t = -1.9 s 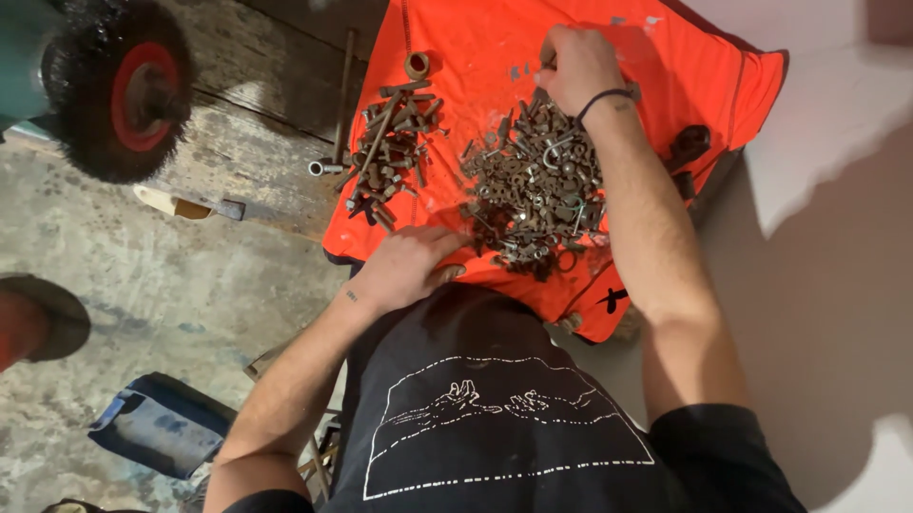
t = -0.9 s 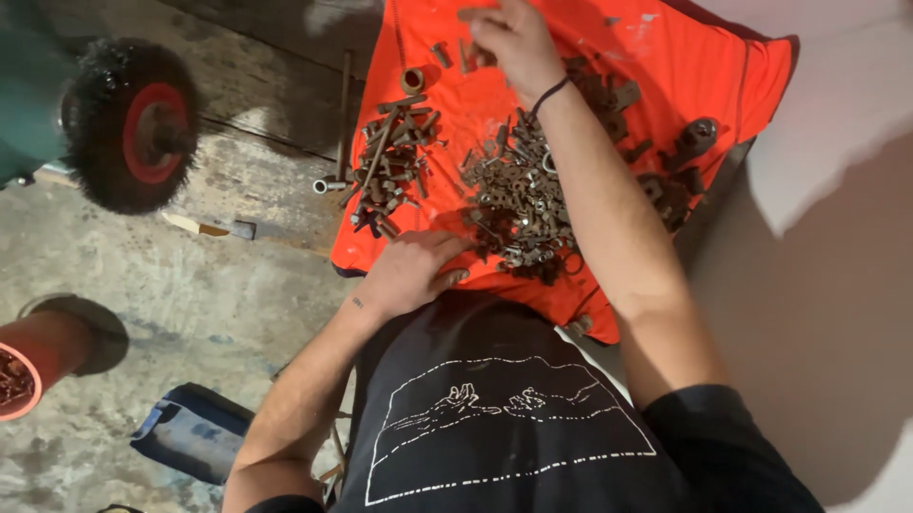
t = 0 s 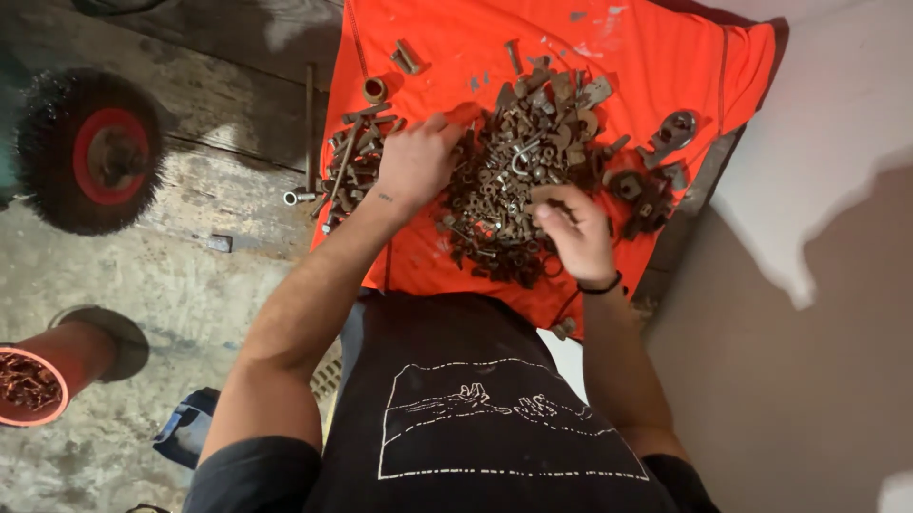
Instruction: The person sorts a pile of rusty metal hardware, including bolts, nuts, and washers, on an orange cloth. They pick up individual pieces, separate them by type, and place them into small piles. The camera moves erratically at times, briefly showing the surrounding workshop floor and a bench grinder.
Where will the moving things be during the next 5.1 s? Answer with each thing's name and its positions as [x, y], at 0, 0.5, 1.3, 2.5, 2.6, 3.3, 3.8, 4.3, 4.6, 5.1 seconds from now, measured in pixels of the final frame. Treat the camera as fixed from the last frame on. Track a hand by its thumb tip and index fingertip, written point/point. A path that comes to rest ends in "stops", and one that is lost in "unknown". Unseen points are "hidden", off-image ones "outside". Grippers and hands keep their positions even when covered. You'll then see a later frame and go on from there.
small rusty fastener: hidden [476, 152] [433, 232] [444, 296] [444, 296] [380, 111] hidden hidden hidden hidden
left hand: [450, 151]/[456, 137] [403, 129]/[396, 111] [436, 236]/[434, 228] [442, 298]/[425, 298] [440, 301]/[428, 300] [379, 254]/[381, 257] [369, 262]/[379, 250] [463, 186]/[470, 162] [461, 143]/[481, 128] [443, 227]/[440, 169]
right hand: [542, 209]/[538, 194] [473, 172]/[481, 149] [448, 245]/[453, 232] [435, 311]/[442, 307] [435, 311]/[440, 309] [386, 119]/[381, 105] [413, 40]/[415, 32] [601, 228]/[602, 219] [562, 224]/[562, 209] [496, 157]/[491, 153]

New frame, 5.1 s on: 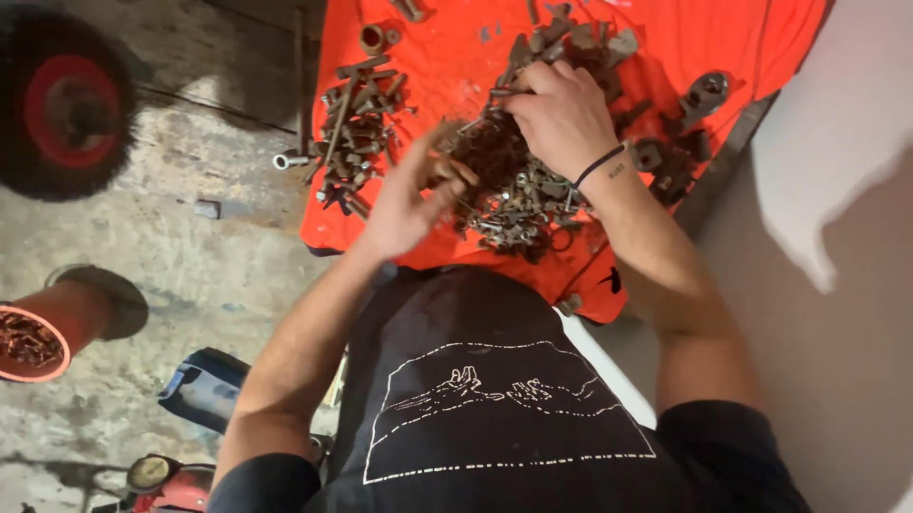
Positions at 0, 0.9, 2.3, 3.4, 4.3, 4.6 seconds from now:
brown rusty bolt: [456, 170] [408, 157] hidden hidden hidden hidden
left hand: [458, 192]/[457, 128] [407, 163]/[420, 141] [390, 216]/[387, 198] [437, 198]/[438, 179] [434, 207]/[437, 183] [419, 203]/[425, 165]
right hand: [518, 116]/[512, 112] [489, 120]/[483, 100] [495, 129]/[486, 111] [529, 188]/[533, 179] [489, 207]/[500, 185] [490, 198]/[495, 186]

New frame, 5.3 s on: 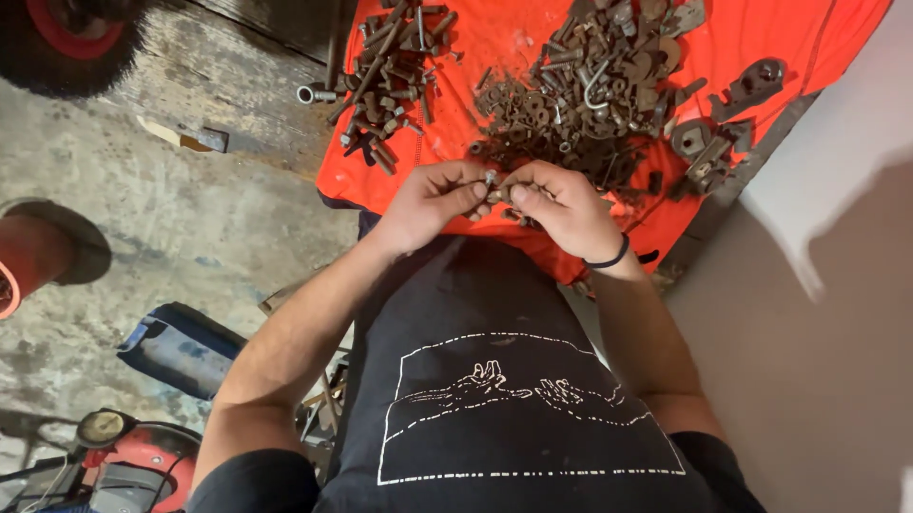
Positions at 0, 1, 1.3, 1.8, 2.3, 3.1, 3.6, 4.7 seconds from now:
shiny silver bolt: hidden hidden [579, 89] [548, 41] [462, 3] stops
small bolt with nut: [494, 187] [468, 37] outside outside hidden hidden hidden hidden
right hand: [514, 191]/[505, 190] [543, 184]/[552, 179] [573, 107]/[582, 81] [556, 51]/[568, 34] [490, 31]/[498, 9] [602, 166]/[606, 153] [619, 49]/[631, 35] [610, 5]/outside

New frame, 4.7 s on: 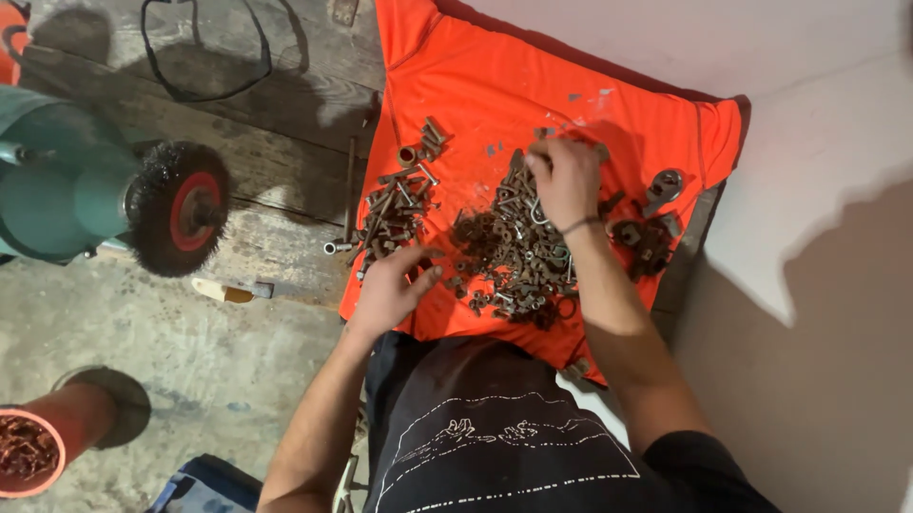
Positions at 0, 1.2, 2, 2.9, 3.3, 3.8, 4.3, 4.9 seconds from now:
flat rusty metal piece: [544, 138] [465, 273] [482, 301] [568, 275] [631, 268] hidden hidden hidden
left hand: [438, 270]/[437, 251] [463, 289]/[460, 259] [482, 318]/[481, 292] [457, 306]/[461, 277] [455, 308]/[458, 279] [479, 313]/[487, 285] [477, 314]/[482, 288] [478, 324]/[481, 300]
right hand: [527, 163]/[532, 158] [490, 275]/[488, 252] [493, 314]/[497, 296] [558, 287]/[569, 263] [619, 271]/[636, 259] [559, 279]/[566, 261] [570, 292]/[572, 291] [604, 275]/[621, 274]

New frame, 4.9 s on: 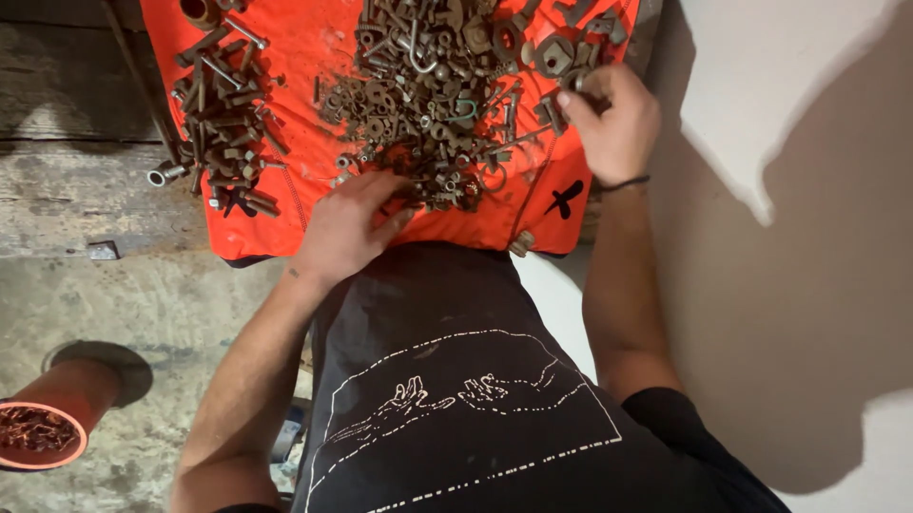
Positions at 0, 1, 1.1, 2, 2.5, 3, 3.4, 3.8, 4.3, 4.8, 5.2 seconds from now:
pale round metal fitting: [521, 244] [521, 244] [521, 244] [544, 207] [586, 53] [563, 43] stops
left hand: [409, 216]/[404, 185] [401, 216]/[401, 185] [401, 216]/[400, 185] [426, 214]/[431, 186] [417, 221]/[419, 190] [417, 223]/[416, 189] [412, 226]/[412, 194] [413, 226]/[413, 193] [418, 226]/[417, 193] [432, 224]/[431, 186] [314, 176]/[305, 175]
right hand: [560, 99]/[582, 91] [521, 154]/[519, 150] [542, 127]/[538, 123] [507, 226]/[518, 194] [566, 70]/[589, 43] [500, 108]/[506, 65] [509, 114]/[519, 95] [592, 55]/[602, 45] [508, 128]/[513, 96] [492, 175]/[503, 159] [510, 125]/[514, 109]

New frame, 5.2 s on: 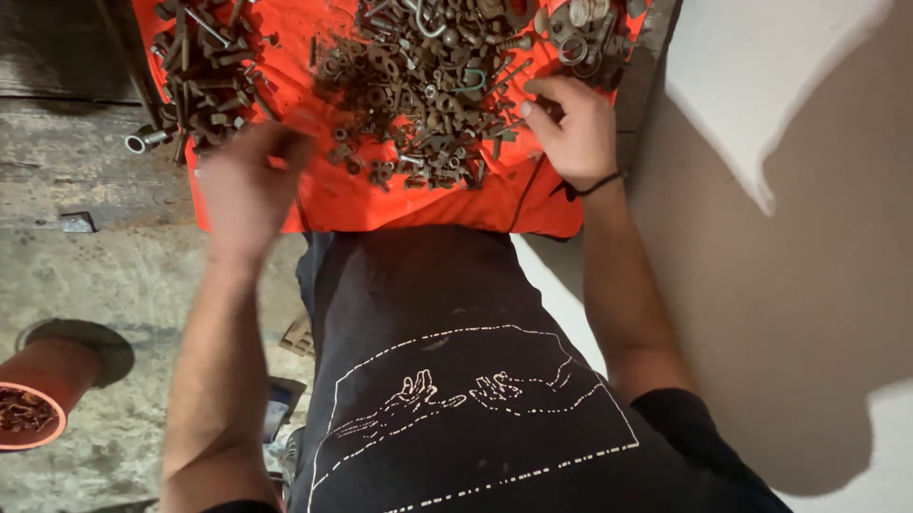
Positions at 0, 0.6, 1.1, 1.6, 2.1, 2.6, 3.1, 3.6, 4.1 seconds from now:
long thin rusty rod: hidden hidden hidden [536, 95] [566, 125] [428, 179] [363, 163] [242, 177] hidden
small dark screw: hidden [512, 100] [428, 187] [223, 129] hidden hidden hidden hidden hidden
left hand: [311, 149]/[302, 147] [361, 157]/[342, 153] [421, 198]/[430, 200] [238, 135]/[223, 128] [403, 182]/[399, 159] [410, 198]/[418, 160] [327, 189]/[327, 177] [253, 177]/[234, 154] [246, 205]/[239, 189]
right hand: [522, 107]/[528, 90] [514, 96]/[519, 91] [448, 194]/[448, 180] [529, 101]/[530, 83] [580, 131]/[587, 121] [501, 167]/[498, 163] [418, 133]/[414, 119] [498, 190]/[498, 177] [567, 199]/[573, 186]

